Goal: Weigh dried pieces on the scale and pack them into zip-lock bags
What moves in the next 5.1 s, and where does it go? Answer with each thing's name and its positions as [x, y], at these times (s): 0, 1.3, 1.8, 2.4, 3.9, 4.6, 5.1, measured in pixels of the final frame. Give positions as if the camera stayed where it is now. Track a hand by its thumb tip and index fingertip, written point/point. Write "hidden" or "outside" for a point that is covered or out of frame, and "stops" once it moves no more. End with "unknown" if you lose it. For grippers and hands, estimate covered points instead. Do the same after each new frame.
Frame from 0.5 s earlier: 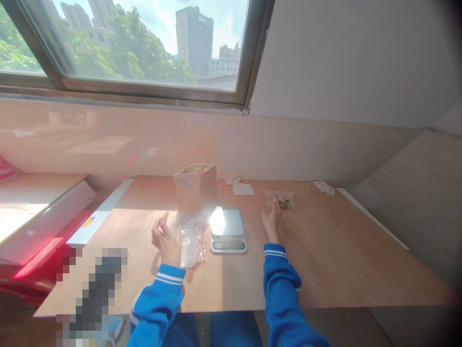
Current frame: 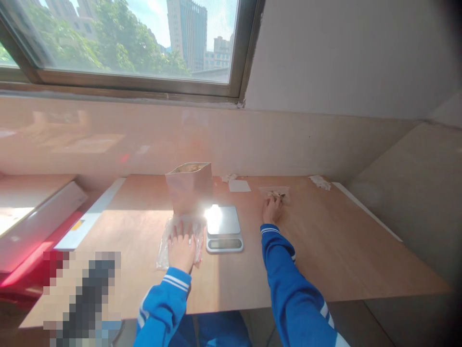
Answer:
clear zip-lock bag: [275, 196] [201, 250] [187, 248] [188, 248] [198, 254] [198, 263] [200, 246]
right hand: [268, 201]/[266, 198] [212, 234]/[210, 232] [193, 244]/[192, 244] [196, 242]/[194, 244] [204, 235]/[205, 242] [208, 235]/[211, 244] [217, 230]/[218, 233]

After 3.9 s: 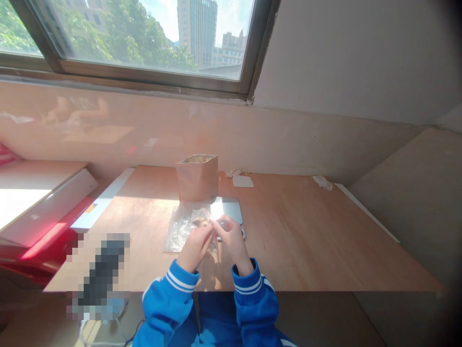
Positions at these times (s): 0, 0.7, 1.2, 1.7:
clear zip-lock bag: [208, 231] [209, 239] [212, 223] [203, 219]
left hand: [211, 233]/[218, 230] [206, 226]/[203, 237] [205, 226]/[204, 239] [206, 228]/[210, 233]
right hand: [211, 220]/[211, 226] [215, 221]/[217, 229] [223, 216]/[224, 219] [206, 224]/[210, 233]

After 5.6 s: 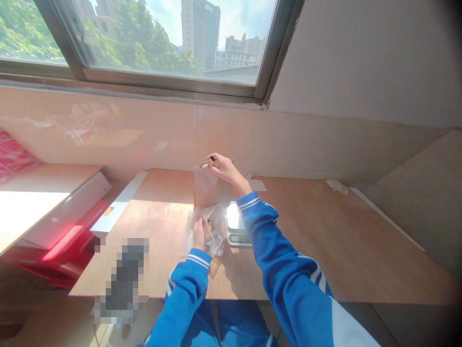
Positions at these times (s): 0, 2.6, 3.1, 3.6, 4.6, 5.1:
clear zip-lock bag: [211, 229] hidden [214, 233] [223, 235] [206, 230] [207, 233]
right hand: [211, 165]/[207, 161] [218, 160]/[212, 159] [229, 201]/[228, 198] [242, 211]/[238, 206] [273, 245]/[265, 242] [270, 248]/[262, 246]

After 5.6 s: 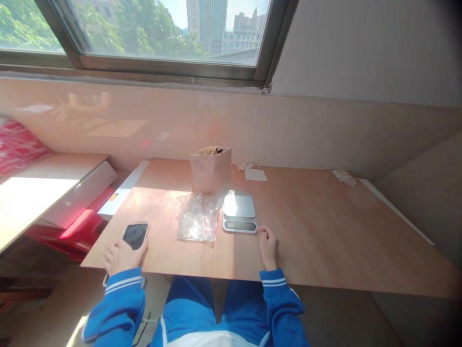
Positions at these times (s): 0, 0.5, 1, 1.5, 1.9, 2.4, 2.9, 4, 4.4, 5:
flat brown dried slice: hidden hidden hidden hidden [208, 154] [245, 184] [241, 204] [241, 204] [241, 204] [261, 210]
left hand: [145, 238]/[123, 244] [143, 242]/[122, 242] [145, 242]/[123, 235] [199, 225]/[196, 215] [201, 225]/[199, 218] [195, 226]/[193, 218] [188, 212]/[188, 208] [220, 167]/[211, 165] [217, 170]/[213, 166] [215, 176]/[218, 172]
right hand: [263, 234]/[256, 233] [261, 231]/[254, 229] [212, 141]/[204, 140] [207, 153]/[210, 155] [210, 156]/[208, 156] [247, 178]/[249, 177] [265, 211]/[261, 208] [276, 227]/[272, 224] [273, 225]/[268, 221] [257, 208]/[256, 205]

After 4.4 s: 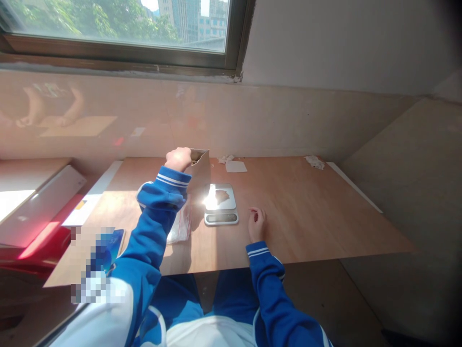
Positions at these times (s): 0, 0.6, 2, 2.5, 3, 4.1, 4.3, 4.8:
flat brown dried slice: [222, 197] [242, 201] [248, 207] [249, 208] [249, 209] [228, 195] stops
small tan dried piece: hidden [193, 161] [205, 210] [197, 215] [202, 203] [215, 193] stops
left hand: [193, 165]/[189, 162] [191, 171]/[193, 168] [206, 202]/[204, 202] [196, 207]/[195, 208] [210, 205]/[205, 198] [182, 150]/[183, 150] [186, 151]/[184, 159] [198, 166]/[196, 162]
right hand: [253, 214]/[248, 210] [237, 199]/[236, 196] [248, 207]/[250, 201] [250, 208]/[248, 202] [246, 209]/[249, 203] [253, 215]/[253, 210] [255, 218]/[254, 213] [255, 218]/[255, 213]

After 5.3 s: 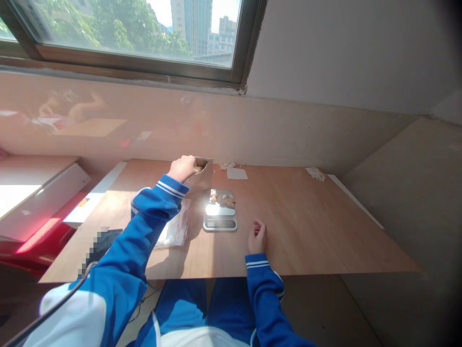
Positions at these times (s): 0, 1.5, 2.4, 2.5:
clear zip-lock bag: [175, 227] [175, 227] [167, 214] [165, 212]
pale round dried slice: [198, 169] [219, 207] stops
left hand: [198, 171]/[196, 171] [187, 213]/[189, 210] [169, 221]/[167, 227] [174, 221]/[170, 228]
right hand: [253, 226]/[254, 221] [253, 227]/[253, 222] [250, 225]/[248, 222] [240, 224]/[238, 221]

